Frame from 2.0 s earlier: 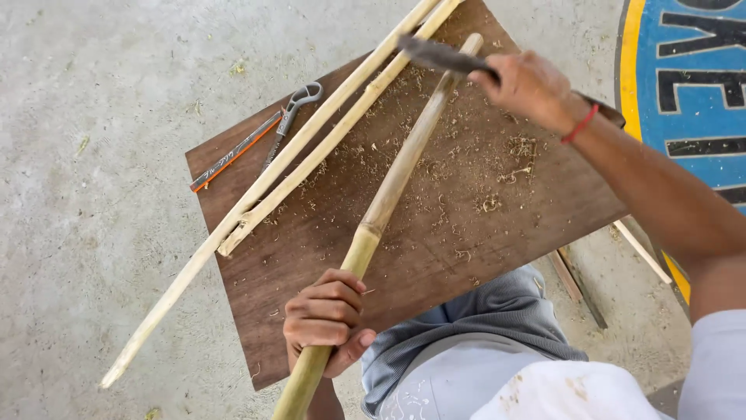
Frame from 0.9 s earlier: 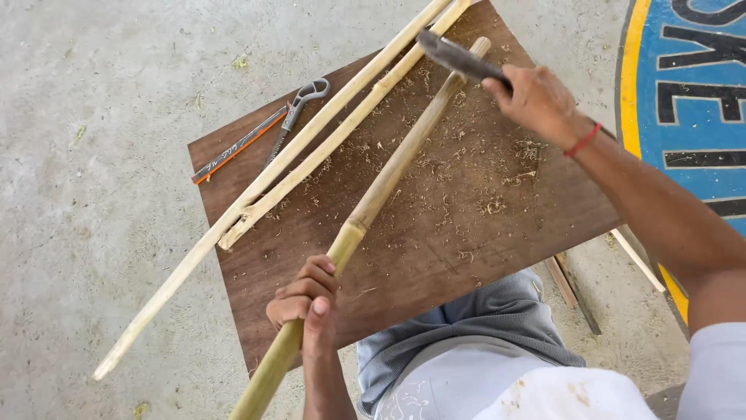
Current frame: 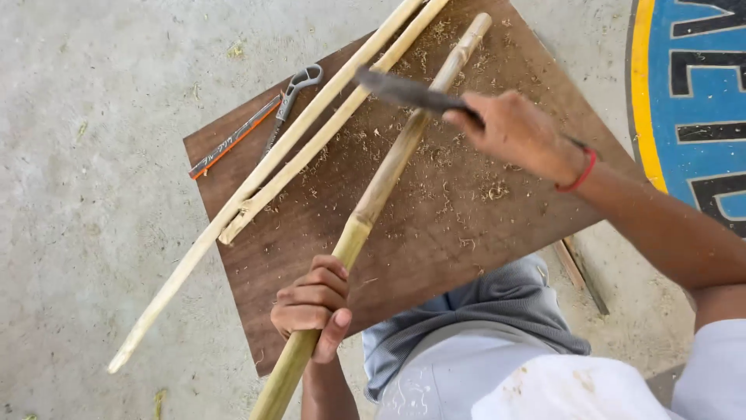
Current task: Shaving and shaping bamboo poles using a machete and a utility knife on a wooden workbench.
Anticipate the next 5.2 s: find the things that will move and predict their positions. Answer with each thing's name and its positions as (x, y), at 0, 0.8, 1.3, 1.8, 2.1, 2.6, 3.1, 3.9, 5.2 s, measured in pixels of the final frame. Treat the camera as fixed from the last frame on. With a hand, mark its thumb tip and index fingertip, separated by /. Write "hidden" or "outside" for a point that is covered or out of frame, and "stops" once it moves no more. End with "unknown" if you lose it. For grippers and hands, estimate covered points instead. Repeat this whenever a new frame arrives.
yellow-green bamboo pole: (359, 224) (340, 212) (355, 212) (351, 226) (348, 222) (337, 214) (329, 209) (342, 206) (326, 219)
machete: (457, 108) (498, 55) (436, 130) (463, 100) (490, 85) (468, 94) (461, 110) (457, 88) (429, 132)
left hand: (352, 307)/(336, 324) (254, 266)/(291, 288) (274, 279)/(319, 289) (271, 289)/(311, 302) (257, 282)/(302, 297) (238, 272)/(283, 283) (223, 271)/(261, 270) (261, 284)/(292, 271) (236, 284)/(279, 285)
right hand: (451, 123)/(467, 123) (484, 59)/(504, 70) (430, 140)/(445, 144) (456, 106)/(477, 117) (476, 91)/(489, 104) (459, 98)/(477, 109) (449, 118)/(465, 120) (447, 97)/(465, 111) (424, 141)/(445, 147)

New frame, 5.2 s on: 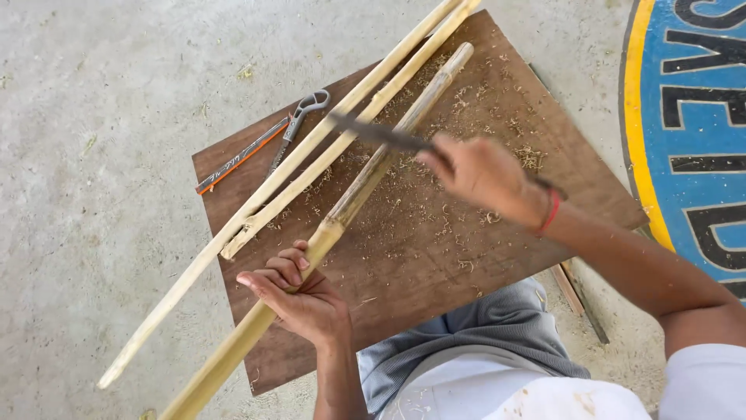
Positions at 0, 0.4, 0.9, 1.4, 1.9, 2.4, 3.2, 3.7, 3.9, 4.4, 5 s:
yellow-green bamboo pole: (331, 229) (323, 230) (321, 232) (318, 236) (285, 230) (287, 225) (289, 239) (289, 237) (290, 237) (297, 241) (296, 245)
machete: (431, 150) (432, 154) (446, 133) (478, 123) (489, 120) (495, 114) (518, 102) (500, 119) (536, 99) (521, 113) (521, 119)
left hand: (242, 288)/(282, 290) (240, 284)/(275, 286) (236, 270)/(272, 289) (236, 269)/(262, 290) (202, 263)/(229, 267) (211, 257)/(236, 256) (187, 280)/(233, 283) (173, 308)/(228, 289) (180, 305)/(234, 287) (181, 285)/(219, 293) (173, 304)/(217, 301)
right hand: (427, 159)/(446, 165) (426, 159)/(447, 165) (437, 146)/(449, 150) (473, 116)/(488, 131) (478, 118)/(496, 125) (485, 119)/(507, 126) (510, 98)/(529, 110) (493, 124)/(510, 134) (520, 107)/(532, 112) (515, 109)/(527, 120) (512, 116)/(534, 126)

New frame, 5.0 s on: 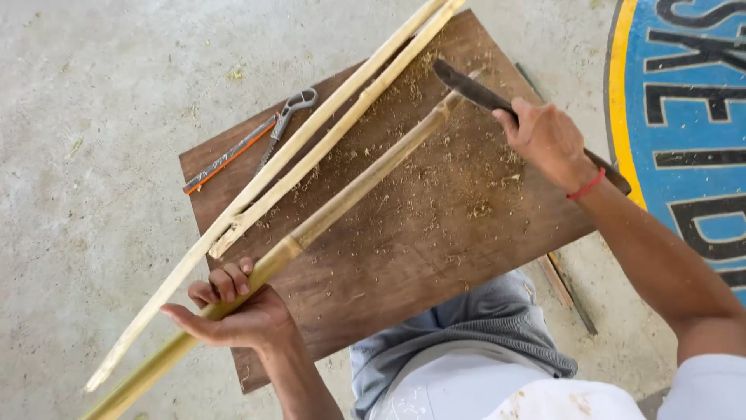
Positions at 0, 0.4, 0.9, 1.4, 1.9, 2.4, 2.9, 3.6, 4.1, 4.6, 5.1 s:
yellow-green bamboo pole: (288, 247) (298, 251) (309, 247) (309, 243) (281, 225) (294, 169) (632, 100) hidden hidden hidden (576, 286)
machete: (511, 112) (511, 95) (524, 85) (534, 102) (601, 101) (666, 105) (706, 170) (636, 246) (626, 205) (709, 172) (609, 42)
short pale peeled stick: (339, 128) (339, 128) (339, 128) (339, 128) (339, 128) (339, 128) (339, 128) (339, 128) (339, 128) (340, 130) (328, 140)
left hand: (165, 311)/(209, 306) (183, 371)/(235, 338) (215, 363)/(254, 335) (235, 328)/(263, 317) (165, 269)/(223, 248) (128, 166)/(195, 178) outside (403, 278)/(405, 259) (307, 247)/(303, 232) (306, 177)/(294, 165) (309, 179)/(299, 171)
right hand: (501, 110)/(523, 119) (502, 92)/(521, 103) (513, 81)/(533, 95) (520, 98)/(541, 111) (593, 96)/(610, 113) (656, 104)/(650, 127) (667, 176)/(679, 166) (609, 228)/(603, 232) (613, 183)/(619, 188) (697, 152)/(691, 165) (611, 73)/(621, 81)

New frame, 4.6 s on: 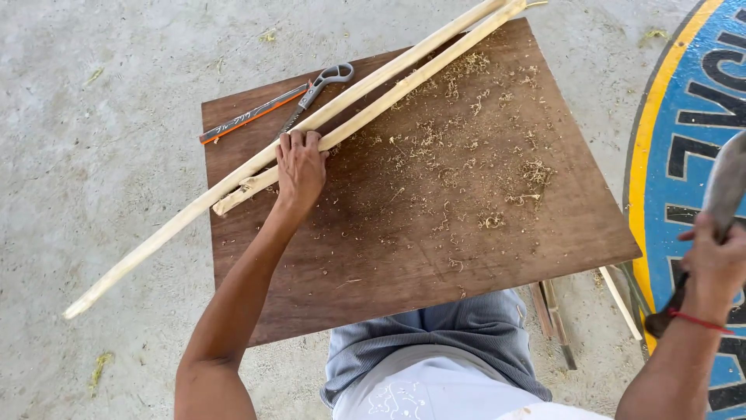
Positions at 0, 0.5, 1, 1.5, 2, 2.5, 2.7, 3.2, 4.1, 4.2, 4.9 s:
machete: (711, 233) (664, 82) (593, 74) (634, 112) (631, 129) (611, 132) (539, 146) (466, 106) (554, 68) (552, 68) (565, 73)
long pale peeled stick: (291, 136) (291, 136) (291, 136) (291, 136) (295, 151) (270, 160) (267, 161) (300, 133) (352, 94) (357, 91) (395, 101)
short pale peeled stick: (373, 110) (361, 116) (291, 112) (307, 120) (295, 119) stops
left hand: (324, 151)/(314, 136) (328, 152)/(319, 142) (259, 143)/(243, 137) (272, 155)/(257, 137) (297, 157)/(290, 142) (323, 116)/(318, 108) (337, 108)/(338, 116) (401, 113)/(405, 72) (225, 119)/(194, 89) (234, 115)/(210, 90) (325, 160)/(284, 113)
right hand: (704, 212)/(695, 223) (659, 113)/(664, 124) (591, 93)/(598, 94) (624, 91)/(616, 103) (636, 103)/(621, 110) (631, 108)/(604, 110) (536, 122)/(515, 132) (459, 78)/(459, 96) (573, 32)/(544, 29) (574, 33)/(549, 28) (587, 39)/(561, 48)

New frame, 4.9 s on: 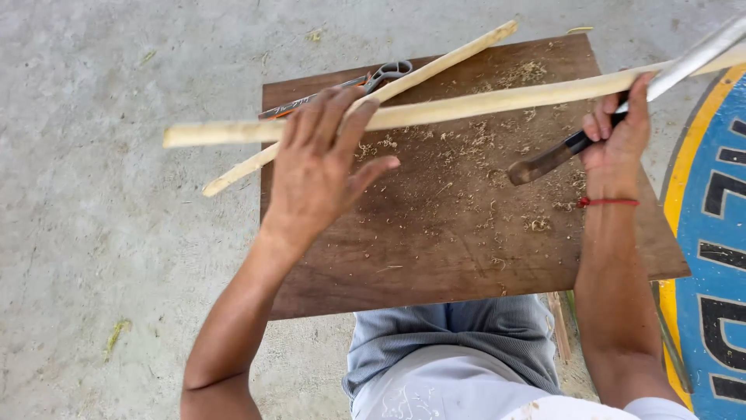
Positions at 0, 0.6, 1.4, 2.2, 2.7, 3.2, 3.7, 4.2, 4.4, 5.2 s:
machete: (624, 107) (513, 127) (503, 149) (484, 183) (553, 144) (625, 182) (550, 237) (475, 229) (470, 224) (453, 236)
long pale peeled stick: (478, 104) (419, 130) (426, 158) (434, 169) (428, 174) (409, 174) (402, 175) (423, 164) stops
short pale peeled stick: (379, 96) (379, 96) (379, 96) (379, 96) (379, 96) (379, 96) (379, 96) (383, 114) (387, 124) (387, 124)
left hand: (393, 150)/(365, 101) (398, 159)/(360, 171) (412, 174)/(396, 194) (420, 184)/(397, 206) (391, 199)/(374, 219) (303, 212)/(288, 197) (285, 217)/(278, 197) (285, 176)/(279, 165) (319, 118)/(313, 117) (365, 105)/(358, 95)
right hand: (652, 77)/(624, 83) (509, 138)/(516, 144) (504, 159)/(507, 141) (493, 178)/(495, 164) (552, 145)/(561, 137) (608, 167)/(613, 161) (522, 242)/(528, 213) (448, 238)/(448, 212) (463, 225)/(467, 203) (637, 230)/(633, 238)

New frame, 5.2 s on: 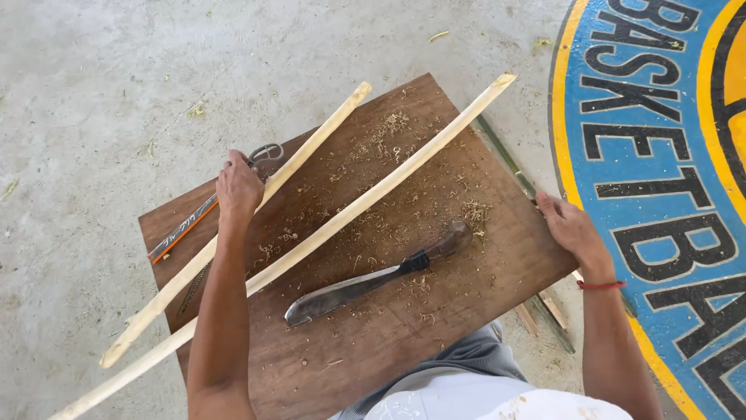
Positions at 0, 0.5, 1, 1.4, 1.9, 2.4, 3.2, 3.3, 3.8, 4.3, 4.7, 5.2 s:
machete: (382, 274) (382, 274) (382, 274) (382, 274) (382, 274) (382, 274) (364, 288) (362, 288) (282, 196) (277, 220) stops
small gray-handled saw: (239, 175) (240, 174) (226, 158) (351, 140) (477, 175) (590, 193) (538, 197) (536, 199) (534, 202) (531, 202) (526, 203) (534, 204)
left hand: (253, 168)/(242, 160) (255, 162)/(251, 151) (243, 117)/(241, 98) (395, 117)/(395, 95) (517, 227)/(533, 210) (397, 192)/(391, 162) (434, 290)/(418, 244) (425, 274)/(417, 243) (358, 180)/(360, 154) (378, 195)/(370, 172) (449, 177)/(448, 157) (444, 183)/(448, 162)
right hand: (543, 194)/(546, 198) (528, 208)/(523, 216) (528, 213)/(526, 224) (528, 211)/(525, 215) (535, 215)/(518, 214) (604, 215)/(604, 208) (540, 220)/(552, 215) (540, 220)/(551, 216) (538, 221)/(548, 215) (530, 220)/(541, 215) (525, 223)/(539, 213) (534, 223)/(542, 217)

